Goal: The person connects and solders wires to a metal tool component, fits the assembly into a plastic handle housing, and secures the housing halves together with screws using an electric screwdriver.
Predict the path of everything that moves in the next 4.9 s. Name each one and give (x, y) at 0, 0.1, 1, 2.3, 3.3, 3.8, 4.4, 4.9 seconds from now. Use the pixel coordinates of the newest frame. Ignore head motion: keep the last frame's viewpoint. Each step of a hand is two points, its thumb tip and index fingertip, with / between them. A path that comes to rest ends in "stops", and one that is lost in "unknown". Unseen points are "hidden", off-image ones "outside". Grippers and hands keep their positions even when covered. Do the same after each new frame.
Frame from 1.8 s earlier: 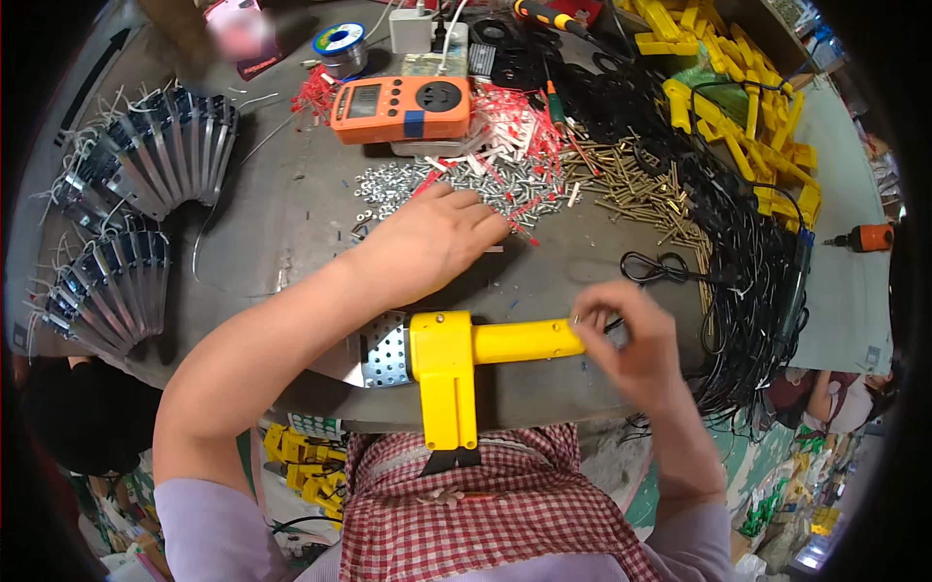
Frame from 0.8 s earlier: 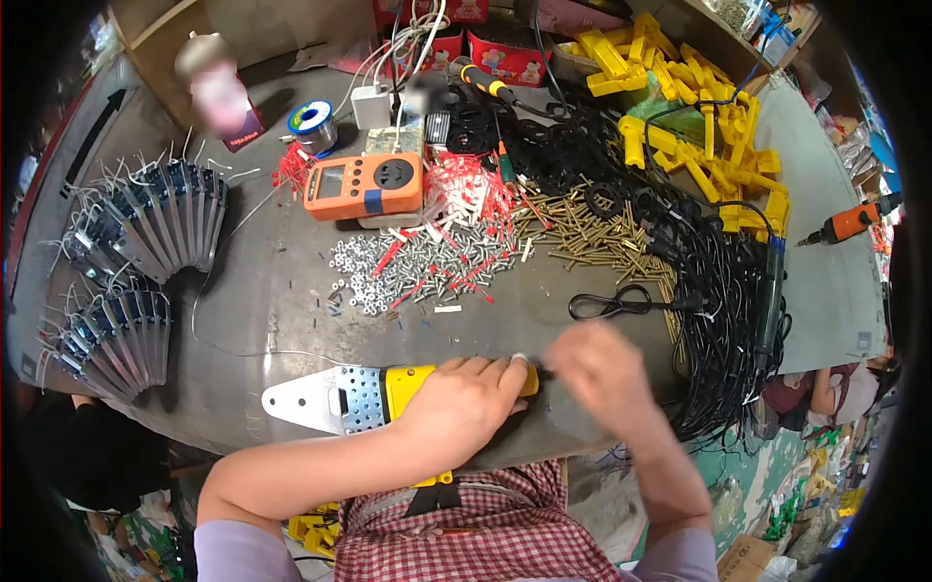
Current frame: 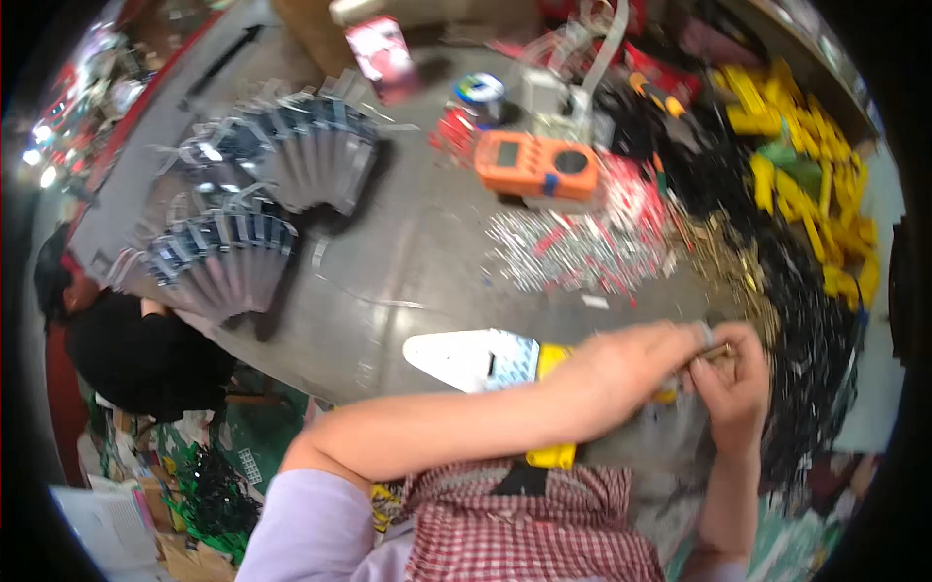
yellow pipe welding tool with metal heating plate: (553, 367) (553, 367) (568, 379) (565, 387) (562, 387) (574, 377) (595, 375) (587, 381)
dark green electric screwdriver: (844, 357) (844, 357) (844, 357) (793, 404) (785, 429) (775, 451) (717, 495) (673, 544)
long brass bolt: (711, 351) (666, 403) hidden hidden hidden hidden hidden hidden
left hand: (661, 382)/(696, 336) (636, 355)/(671, 308) (584, 356)/(616, 343) (621, 422)/(635, 384) (627, 412)/(632, 395) (638, 404)/(652, 370) (590, 413)/(624, 334) (581, 419)/(614, 340)
right hand: (692, 368)/(707, 342) (688, 393)/(702, 377) (598, 416)/(600, 391) (758, 401)/(788, 318) (742, 462)/(779, 340) (689, 457)/(751, 359) (650, 551)/(686, 433) (593, 563)/(659, 459)

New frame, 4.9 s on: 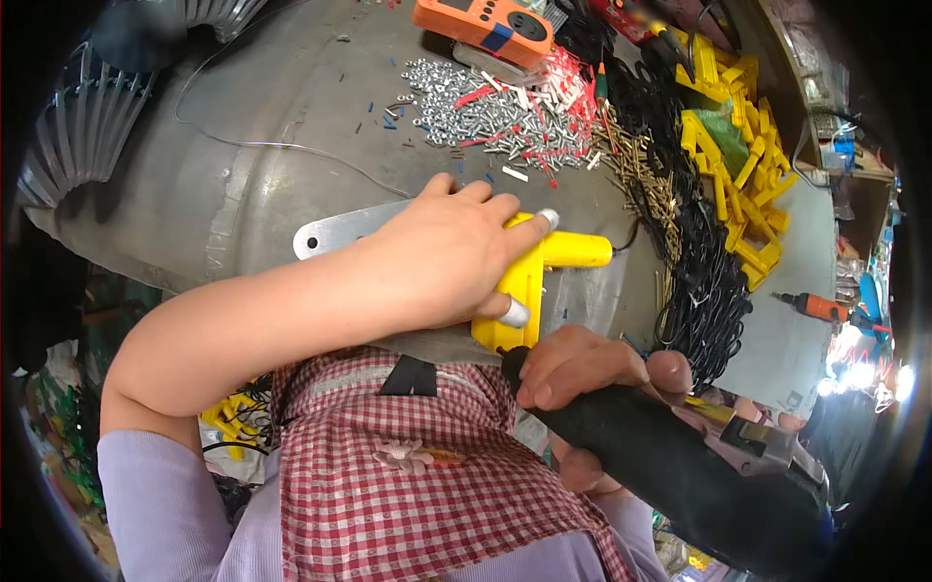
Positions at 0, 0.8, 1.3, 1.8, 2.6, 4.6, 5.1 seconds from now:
yellow pipe welding tool with metal heating plate: (513, 262) (511, 266) (515, 294) (515, 299) (517, 288) (508, 285) (501, 280)
dark green electric screwdriver: (670, 458) (706, 422) (727, 295) (720, 307) (636, 315) (647, 312) (636, 341)
left hand: (493, 308)/(540, 222) (463, 291)/(535, 254) (483, 323)/(532, 309) (459, 328)/(518, 304) (473, 273)/(480, 195) (442, 265)/(459, 238) (437, 304)/(473, 217)
right hand: (576, 490)/(680, 356) (605, 491)/(711, 264) (660, 356)/(664, 214) (741, 336)/(762, 227) (698, 312)/(682, 282) (711, 315)/(700, 284) (705, 345)/(697, 307)

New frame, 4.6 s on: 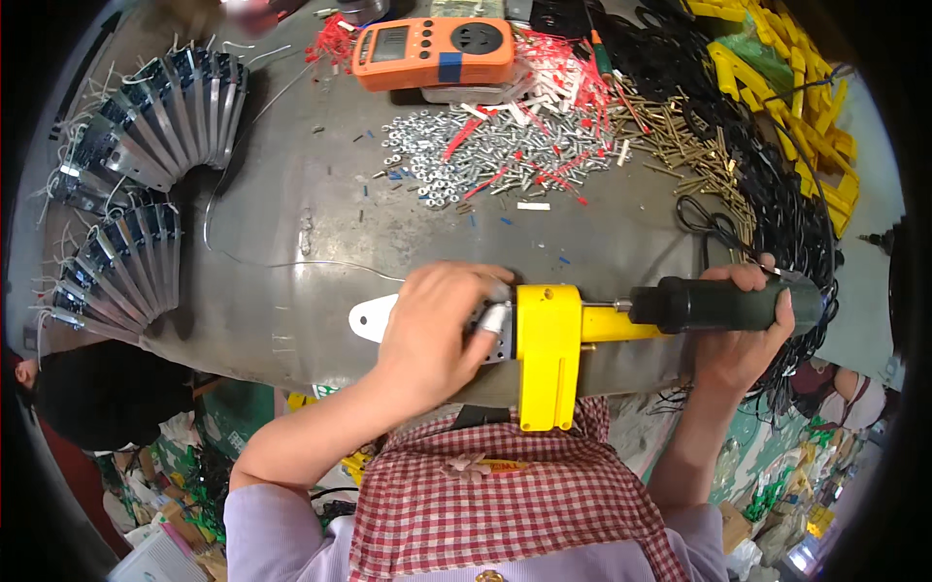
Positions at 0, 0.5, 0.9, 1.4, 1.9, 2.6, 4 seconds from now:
yellow pipe welding tool with metal heating plate: (549, 326) (541, 323) (547, 323) (547, 323) (537, 319) (529, 319) (521, 286)
dark green electric screwdriver: (721, 306) (713, 344) (717, 341) (712, 337) (709, 336) (712, 331) hidden
left hand: (479, 321)/(484, 296) (486, 357)/(488, 275) (384, 189)/(371, 158) (376, 180)/(389, 168) (468, 356)/(467, 350) (474, 359)/(470, 347) (429, 332)/(402, 296)
right hand: (788, 302)/(772, 264) (784, 342)/(772, 294) (775, 339)/(765, 292) (771, 330)/(756, 284) (775, 325)/(756, 281) (780, 321)/(761, 280) (761, 246)/(756, 231)

